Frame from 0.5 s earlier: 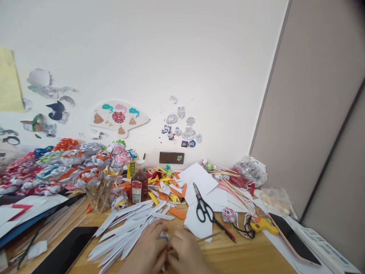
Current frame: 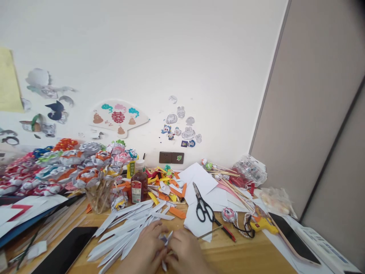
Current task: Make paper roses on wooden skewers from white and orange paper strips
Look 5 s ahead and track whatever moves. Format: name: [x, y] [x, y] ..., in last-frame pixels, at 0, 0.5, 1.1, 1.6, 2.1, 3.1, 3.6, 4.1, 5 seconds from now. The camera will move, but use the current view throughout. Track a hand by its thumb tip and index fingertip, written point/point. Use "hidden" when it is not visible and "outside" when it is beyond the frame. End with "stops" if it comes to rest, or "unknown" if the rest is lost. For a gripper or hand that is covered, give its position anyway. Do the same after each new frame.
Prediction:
left hand: [163, 251]/[169, 259] [159, 256]/[164, 263] [158, 256]/[162, 262] [158, 258]/[163, 261] [158, 261]/[162, 263] [156, 251]/[165, 254] [156, 254]/[163, 259] unknown
right hand: [164, 254]/[169, 254] [162, 255]/[167, 256] [165, 258]/[164, 257] [162, 258]/[165, 258] [161, 257]/[164, 257] [173, 254]/[170, 253] stops

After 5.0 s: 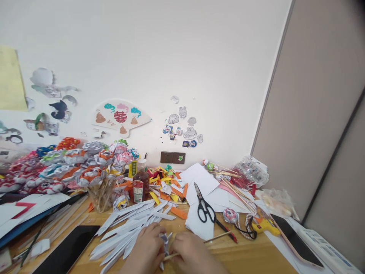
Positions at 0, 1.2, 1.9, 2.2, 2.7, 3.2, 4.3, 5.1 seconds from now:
white and orange paper rose: [165, 242] hidden [164, 244] [165, 244] [165, 235] [168, 233] [174, 237] [164, 238]
wooden skewer: [198, 244] [199, 244] [201, 241] [201, 238] [204, 236] [208, 241] [203, 234] [196, 238]
right hand: [173, 256]/[170, 255] [173, 255]/[173, 256] [179, 248]/[179, 252] [179, 245]/[178, 250] [186, 239]/[183, 244] [185, 238]/[181, 241] [180, 221]/[179, 219] [178, 240]/[180, 234]

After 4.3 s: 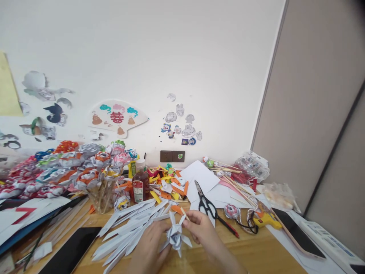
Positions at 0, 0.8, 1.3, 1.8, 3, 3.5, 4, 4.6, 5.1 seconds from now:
white and orange paper rose: [175, 235] [166, 236] [170, 243] [177, 235] [173, 240] [174, 239] [174, 247] [175, 247] [177, 263]
wooden skewer: [204, 231] [198, 235] [199, 234] [202, 228] [196, 242] stops
left hand: [167, 240]/[172, 231] [160, 241]/[166, 236] [163, 249]/[168, 249] [174, 240]/[170, 253] [171, 236]/[174, 233] [169, 240]/[175, 239] [175, 237]/[172, 242] [172, 244]/[176, 246] [177, 248]/[171, 254]
right hand: [181, 219]/[180, 217] [179, 238]/[181, 232] [181, 225]/[182, 229] [187, 219]/[188, 224] [178, 237]/[175, 234] [178, 236]/[178, 241] [177, 238]/[180, 241] [177, 242]/[177, 241] [179, 250]/[181, 249]

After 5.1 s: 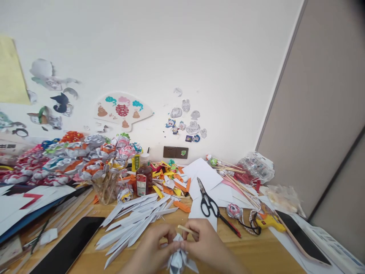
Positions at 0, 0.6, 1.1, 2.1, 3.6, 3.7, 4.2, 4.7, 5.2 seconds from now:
white and orange paper rose: [179, 257] [177, 262] [174, 262] [170, 258] [179, 235] [179, 235] [178, 239] [176, 247] [176, 258]
wooden skewer: [200, 236] [201, 241] [199, 240] [195, 246] [201, 233] [201, 236] stops
left hand: [178, 243]/[173, 248] [171, 251]/[171, 253] [177, 242]/[175, 243] [179, 236]/[170, 244] [176, 233]/[179, 223] [176, 235]/[180, 224] [173, 235]/[179, 237] [179, 236]/[175, 245] [175, 246]/[175, 247]
right hand: [181, 245]/[183, 244] [179, 250]/[181, 249] [179, 248]/[178, 253] [179, 254]/[169, 260] [183, 227]/[179, 226] [183, 228]/[179, 227] [181, 235]/[178, 231] [177, 236]/[181, 239] [178, 246]/[180, 242]

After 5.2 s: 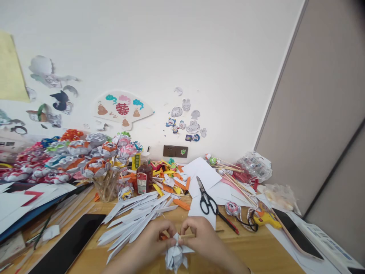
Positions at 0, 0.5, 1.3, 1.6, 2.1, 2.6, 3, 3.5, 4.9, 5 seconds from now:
white and orange paper rose: [176, 253] [175, 254] [174, 254] [171, 260] [170, 254] [170, 251] [169, 247] [169, 234] [181, 236] [180, 244]
wooden skewer: [200, 234] [200, 234] [199, 235] [197, 240] [199, 242] [199, 242] [199, 244] [201, 245] [204, 229] [204, 231]
left hand: [175, 242]/[175, 243] [173, 239]/[173, 250] [177, 232]/[180, 228] [180, 246]/[174, 247] [179, 243]/[173, 238] [175, 235]/[172, 237] [178, 227]/[172, 231] [170, 221]/[171, 226] [180, 238]/[179, 228] [181, 231]/[178, 233]
right hand: [177, 242]/[180, 239] [177, 240]/[182, 242] [177, 236]/[174, 244] [174, 243]/[173, 249] [178, 242]/[169, 243] [180, 243]/[166, 243] [180, 245]/[164, 239] [189, 236]/[176, 223] [183, 225]/[182, 219] [181, 228]/[181, 222]

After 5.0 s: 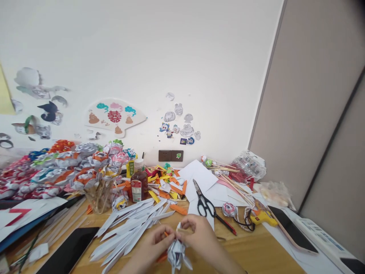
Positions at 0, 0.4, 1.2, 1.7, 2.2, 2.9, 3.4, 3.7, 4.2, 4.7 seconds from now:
white and orange paper rose: [177, 251] [174, 244] [176, 234] [176, 234] [176, 233] [175, 242] [176, 243] [174, 251] [179, 265] [178, 263]
wooden skewer: [201, 235] [197, 237] [199, 243] [200, 243] [200, 240] [195, 243] [195, 244] [197, 237] [197, 243] [197, 242]
left hand: [177, 237]/[174, 240] [178, 234]/[177, 232] [171, 242]/[181, 228] [170, 246]/[179, 230] [168, 244]/[180, 234] [170, 243]/[177, 245] [169, 243]/[177, 246] [170, 237]/[172, 249] [179, 259]/[172, 255] [178, 256]/[171, 253]
right hand: [178, 234]/[178, 228] [176, 232]/[174, 228] [180, 231]/[178, 227] [179, 232]/[179, 228] [180, 229]/[179, 225] [174, 239]/[172, 236] [175, 238]/[173, 237] [175, 238]/[178, 242] [180, 254]/[179, 253] [180, 251]/[183, 252]

